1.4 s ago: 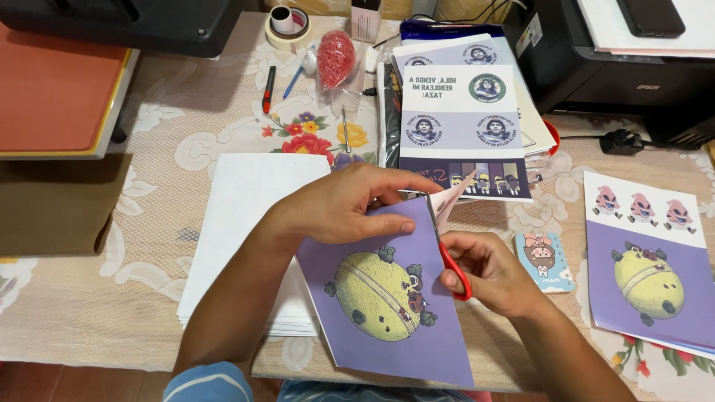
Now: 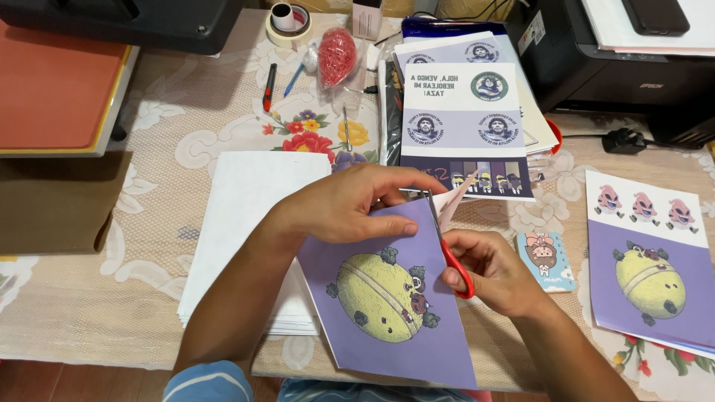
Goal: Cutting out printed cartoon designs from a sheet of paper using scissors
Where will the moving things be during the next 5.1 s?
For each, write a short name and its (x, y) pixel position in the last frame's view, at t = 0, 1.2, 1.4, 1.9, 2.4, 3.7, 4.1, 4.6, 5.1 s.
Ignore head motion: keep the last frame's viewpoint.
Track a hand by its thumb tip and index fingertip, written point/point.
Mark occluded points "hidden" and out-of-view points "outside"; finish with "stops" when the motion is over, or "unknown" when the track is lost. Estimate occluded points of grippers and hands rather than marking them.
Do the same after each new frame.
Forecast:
purple sheet with yellow planet print: (383, 294) (385, 298) (386, 296) (386, 298) (389, 291) (388, 293) (385, 293) (382, 268) (405, 229)
red-handled scissors: (445, 246) (444, 245) (445, 244) (445, 243) (446, 241) (445, 242) (445, 239) (487, 226) (538, 222)
white paper strip with pink cartoon figures: (450, 203) (449, 205) (448, 206) (448, 207) (450, 202) (431, 202) (416, 201) (401, 229) (386, 256)
left hand: (414, 230)/(451, 195) (416, 232)/(450, 199) (416, 233)/(450, 200) (417, 235)/(451, 202) (416, 234)/(451, 193) (414, 239)/(450, 194) (414, 239)/(447, 188) (401, 214)/(428, 155) (384, 160)/(388, 106)
right hand: (438, 280)/(423, 260) (437, 276)/(421, 259) (436, 278)/(422, 259) (438, 277)/(421, 257) (437, 272)/(419, 254) (438, 277)/(423, 259) (442, 275)/(429, 257) (498, 255)/(458, 221) (533, 247)/(514, 199)

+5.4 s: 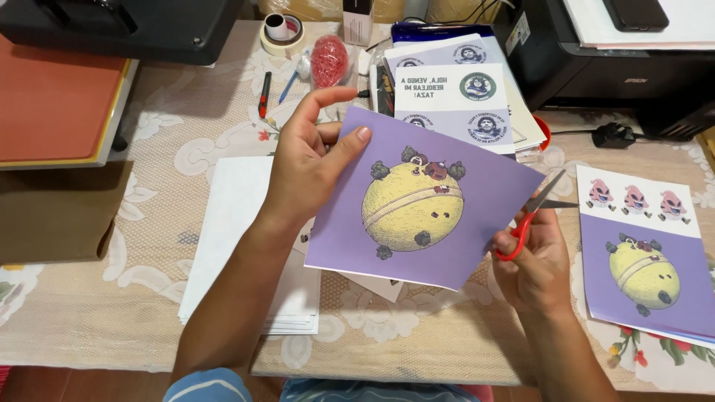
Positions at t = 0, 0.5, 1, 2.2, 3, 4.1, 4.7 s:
purple sheet with yellow planet print: (416, 207) (422, 206) (427, 180) (329, 151) (315, 187) (309, 190) (308, 190)
red-handled scissors: (527, 213) (537, 193) (544, 156) (491, 201) (415, 299) stops
left hand: (364, 132)/(356, 95) (361, 144)/(350, 107) (373, 236)/(382, 222) (373, 235)/(369, 203) (398, 257)/(397, 260) (400, 255)/(394, 265) (398, 255)/(394, 265)
right hand: (508, 244)/(523, 201) (506, 209)/(531, 174) (513, 171)/(541, 142) (484, 217)/(469, 195) (408, 331)/(397, 301) stops

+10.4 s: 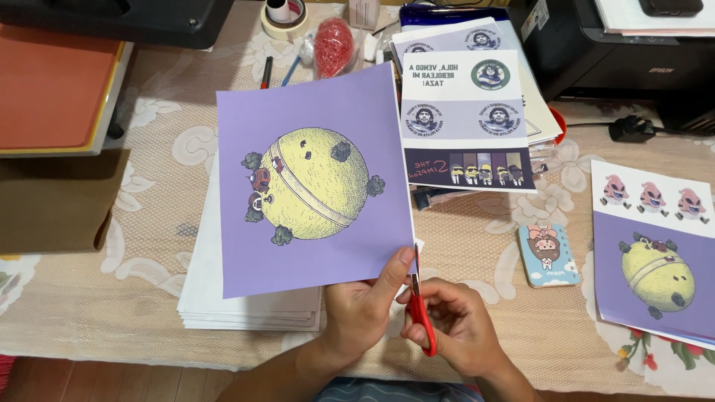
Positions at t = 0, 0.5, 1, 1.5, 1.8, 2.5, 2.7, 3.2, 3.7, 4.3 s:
left hand: (407, 256)/(406, 277) (407, 255)/(406, 274) (404, 255)/(405, 272) (408, 258)/(407, 271) (408, 258)/(408, 262) (405, 259)/(406, 266) (407, 260)/(406, 277) (409, 264)/(413, 268) (414, 267)/(420, 255) (413, 265)/(415, 273)

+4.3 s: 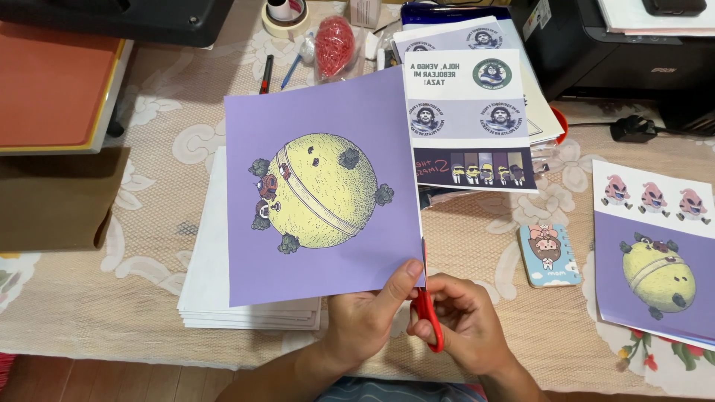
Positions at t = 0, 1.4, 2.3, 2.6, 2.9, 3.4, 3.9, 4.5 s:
purple sheet with yellow planet print: (322, 191) (324, 194) (327, 204) stops
left hand: (414, 265)/(416, 272) (416, 271)/(413, 285) (421, 279)/(416, 307) (423, 279)/(416, 305) (425, 282)/(419, 308) (424, 280)/(420, 300) (422, 280)/(419, 298) (423, 283)/(425, 285)

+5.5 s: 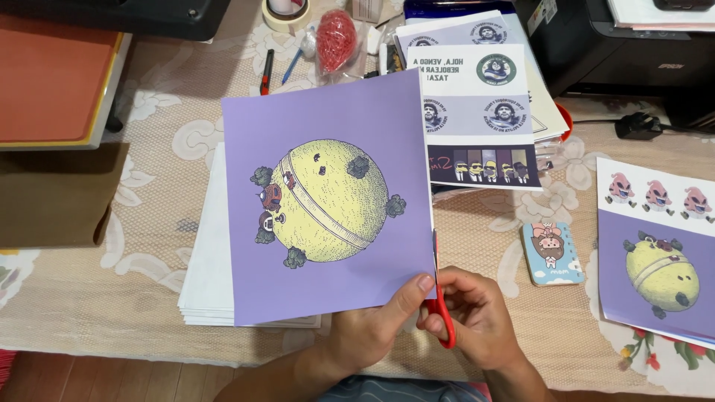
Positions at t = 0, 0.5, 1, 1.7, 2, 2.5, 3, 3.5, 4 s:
purple sheet with yellow planet print: (330, 200) (329, 201) (330, 201) (331, 208) (331, 207) (331, 207) (333, 215) stops
left hand: (427, 279)/(427, 289) (427, 281)/(430, 282) (428, 286)/(429, 279) (428, 283)/(434, 275) (426, 285)/(429, 286) (427, 286)/(431, 279) (430, 290)/(434, 287) (430, 291)/(431, 289) (430, 291)/(438, 286)

